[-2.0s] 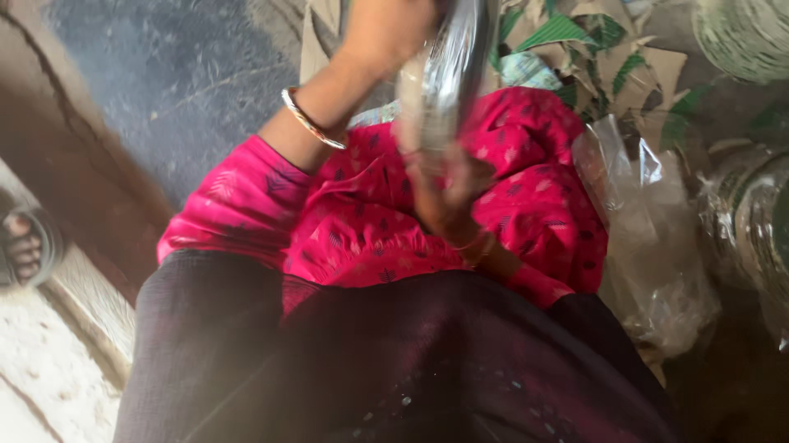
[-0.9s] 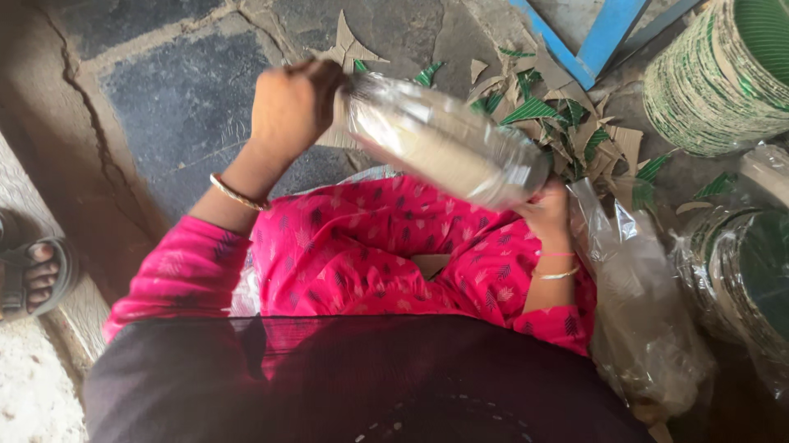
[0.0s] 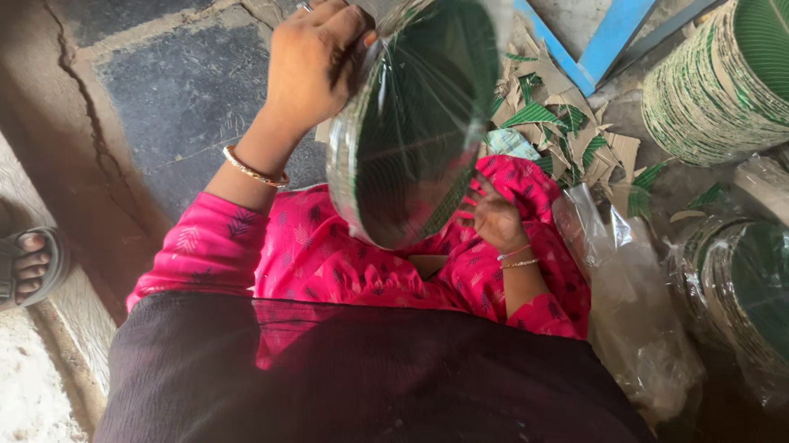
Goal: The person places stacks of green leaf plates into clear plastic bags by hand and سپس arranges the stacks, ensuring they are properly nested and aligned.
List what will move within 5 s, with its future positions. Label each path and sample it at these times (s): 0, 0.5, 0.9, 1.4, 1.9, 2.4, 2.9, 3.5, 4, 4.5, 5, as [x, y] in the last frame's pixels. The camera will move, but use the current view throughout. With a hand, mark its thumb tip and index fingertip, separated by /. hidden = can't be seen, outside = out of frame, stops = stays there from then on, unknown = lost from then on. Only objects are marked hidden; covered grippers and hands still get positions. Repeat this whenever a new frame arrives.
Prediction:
plastic-bagged stack of green leaf plates: [417, 121] [399, 153] [431, 112] [391, 168] [484, 159] [417, 143] [398, 115] [386, 126] [388, 172] [406, 149] [427, 145]
left hand: [368, 36]/[364, 32] [376, 43]/[366, 47] [340, 53]/[338, 55] [384, 114]/[396, 102] [387, 33]/[390, 35] [362, 24]/[365, 30] [267, 15]/[268, 24] [278, 12]/[288, 26] [393, 127]/[382, 137] [410, 154]/[413, 170] [453, 198]/[447, 195]
right hand: [489, 201]/[471, 176] [463, 203]/[448, 188] [537, 179]/[517, 163] [429, 203]/[411, 193] [510, 176]/[495, 154] [500, 194]/[473, 174] [478, 231]/[497, 219] [415, 230]/[415, 232] [419, 201]/[423, 186] [421, 181]/[420, 176] [458, 182]/[452, 185]

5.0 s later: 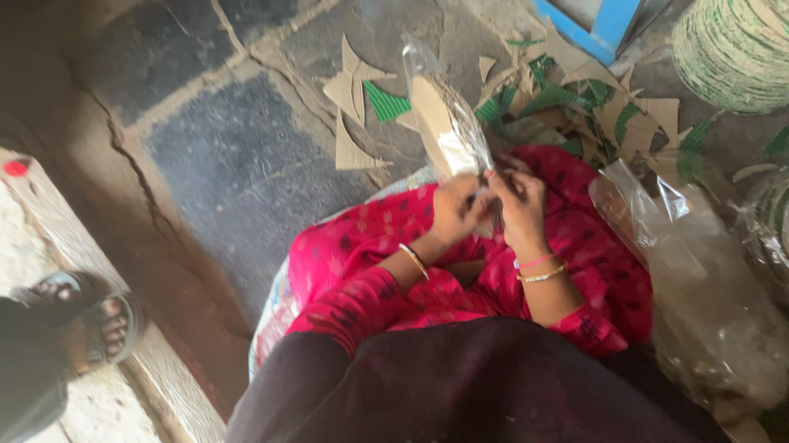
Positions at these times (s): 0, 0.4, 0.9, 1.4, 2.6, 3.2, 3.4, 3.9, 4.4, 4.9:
plastic-bagged stack of green leaf plates: [454, 141] [461, 147] [478, 179] [430, 221] [469, 228] [462, 230] [472, 208] [457, 232] [476, 217] [475, 178]
left hand: [489, 190]/[481, 188] [479, 192]/[466, 148] [456, 178]/[483, 115] [427, 250]/[477, 181] [431, 224]/[476, 199] [479, 253]/[493, 243] [450, 274]/[458, 243] [478, 214]/[482, 195] [541, 188]/[540, 170] [551, 256]/[557, 194]
right hand: [491, 174]/[485, 177] [505, 174]/[506, 172] [531, 187]/[528, 182] [550, 229]/[542, 231] [537, 244]/[536, 244] [470, 276]/[469, 273] [489, 252]/[487, 249] [517, 221]/[516, 219] [571, 208]/[568, 210] [568, 191]/[573, 192]

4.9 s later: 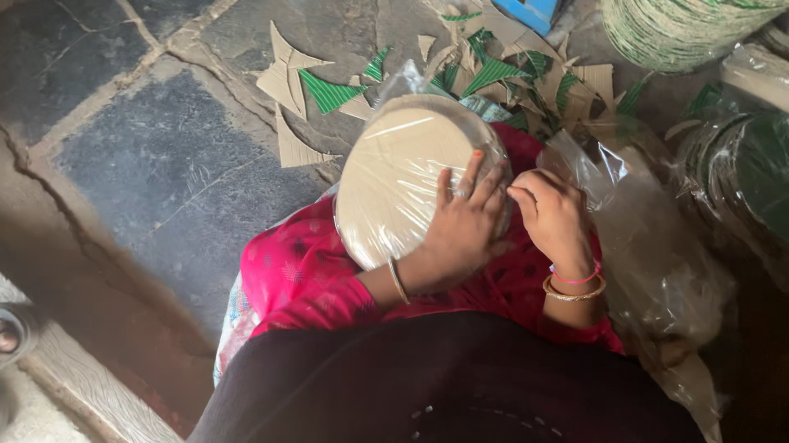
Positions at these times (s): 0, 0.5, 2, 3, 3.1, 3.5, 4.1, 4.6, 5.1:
plastic-bagged stack of green leaf plates: [422, 182] [441, 186] [455, 190] [425, 190] [429, 189] [426, 195] [429, 200] [456, 190] [474, 185]
left hand: [510, 253]/[508, 188] [468, 225]/[482, 162] [477, 205]/[491, 188] [463, 180]/[474, 152] [459, 182]/[470, 156] [477, 180]/[483, 151] [489, 189]/[492, 155] [476, 229]/[499, 167] [516, 228]/[545, 172]
right hand: [516, 187]/[522, 187] [486, 188]/[491, 190] [505, 178]/[500, 172] [485, 173]/[478, 172] [494, 165]/[489, 161] [490, 163]/[488, 152] [513, 161]/[505, 147] [528, 155]/[532, 150] [570, 143]/[577, 143]

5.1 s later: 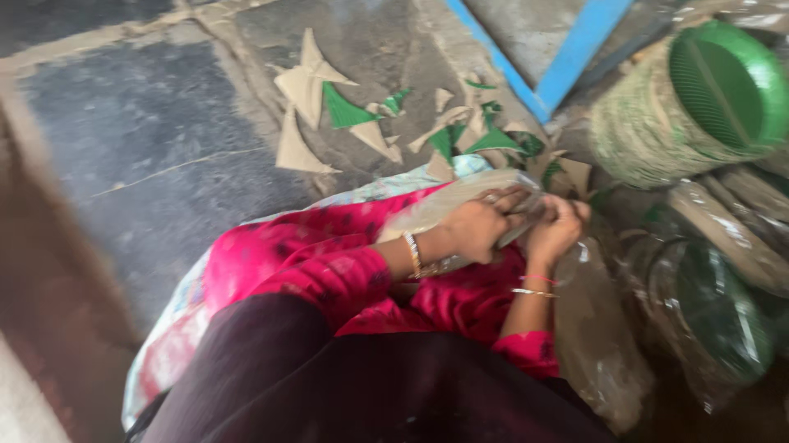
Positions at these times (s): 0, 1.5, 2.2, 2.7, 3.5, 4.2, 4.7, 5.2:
plastic-bagged stack of green leaf plates: [459, 215] [443, 201] [464, 206] [461, 202] [450, 192] [456, 195] [460, 212] [460, 217]
left hand: [494, 262]/[528, 217] [466, 250]/[501, 211] [476, 262]/[483, 211] [477, 260]/[487, 211] [460, 260]/[484, 223] [451, 267]/[469, 226] [449, 269]/[464, 235] [429, 281]/[446, 263]
right hand: [545, 198]/[548, 200] [513, 207]/[513, 198] [494, 183]/[495, 183] [490, 204]/[495, 191] [485, 194]/[486, 211] [484, 201]/[490, 198] [475, 226]/[486, 213] [466, 242]/[474, 253]

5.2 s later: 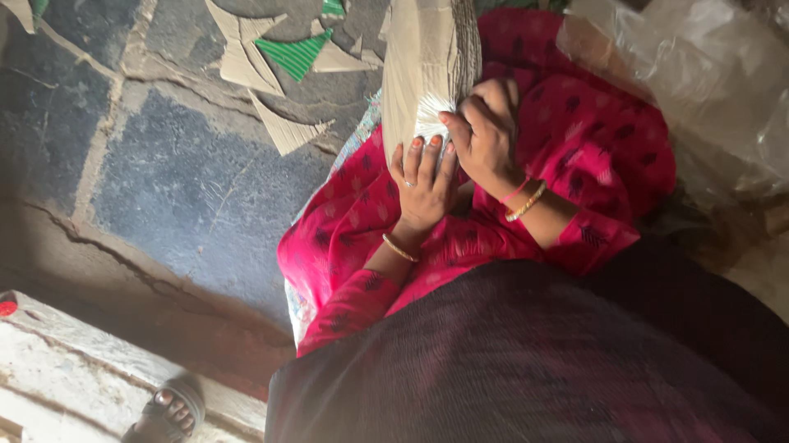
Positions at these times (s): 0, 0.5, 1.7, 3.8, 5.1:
plastic-bagged stack of green leaf plates: [429, 80] [425, 73] [381, 71] hidden hidden
left hand: [449, 166]/[448, 141] [449, 177]/[420, 153] [395, 170]/[340, 142] [363, 154]/[364, 138] [324, 189]/[316, 182]
right hand: [444, 114]/[464, 118] [423, 149]/[450, 141] [438, 122]/[445, 61] [639, 61]/[662, 46] unknown

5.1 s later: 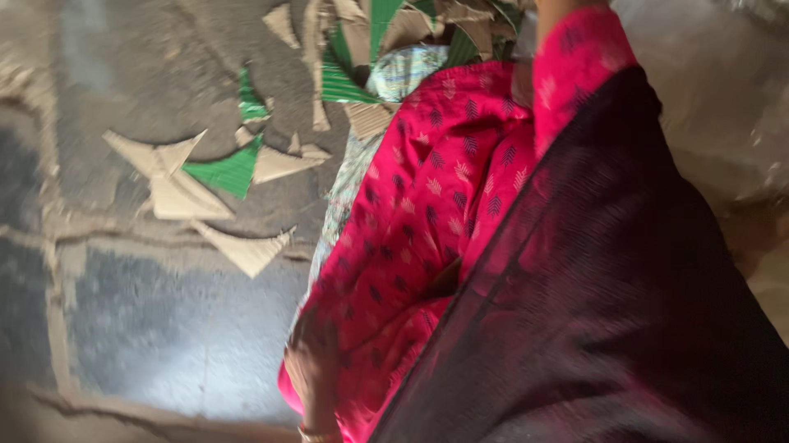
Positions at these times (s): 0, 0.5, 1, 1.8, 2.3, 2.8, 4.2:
tall stack of green leaf plates: hidden hidden hidden [607, 17] [561, 46] [564, 25] [595, 37]
left hand: [327, 320]/[315, 311] [327, 324]/[320, 315] [313, 310]/[312, 297] [345, 298]/[336, 285] [346, 311]/[330, 303] [368, 284]/[369, 273] [307, 256]/[305, 244]

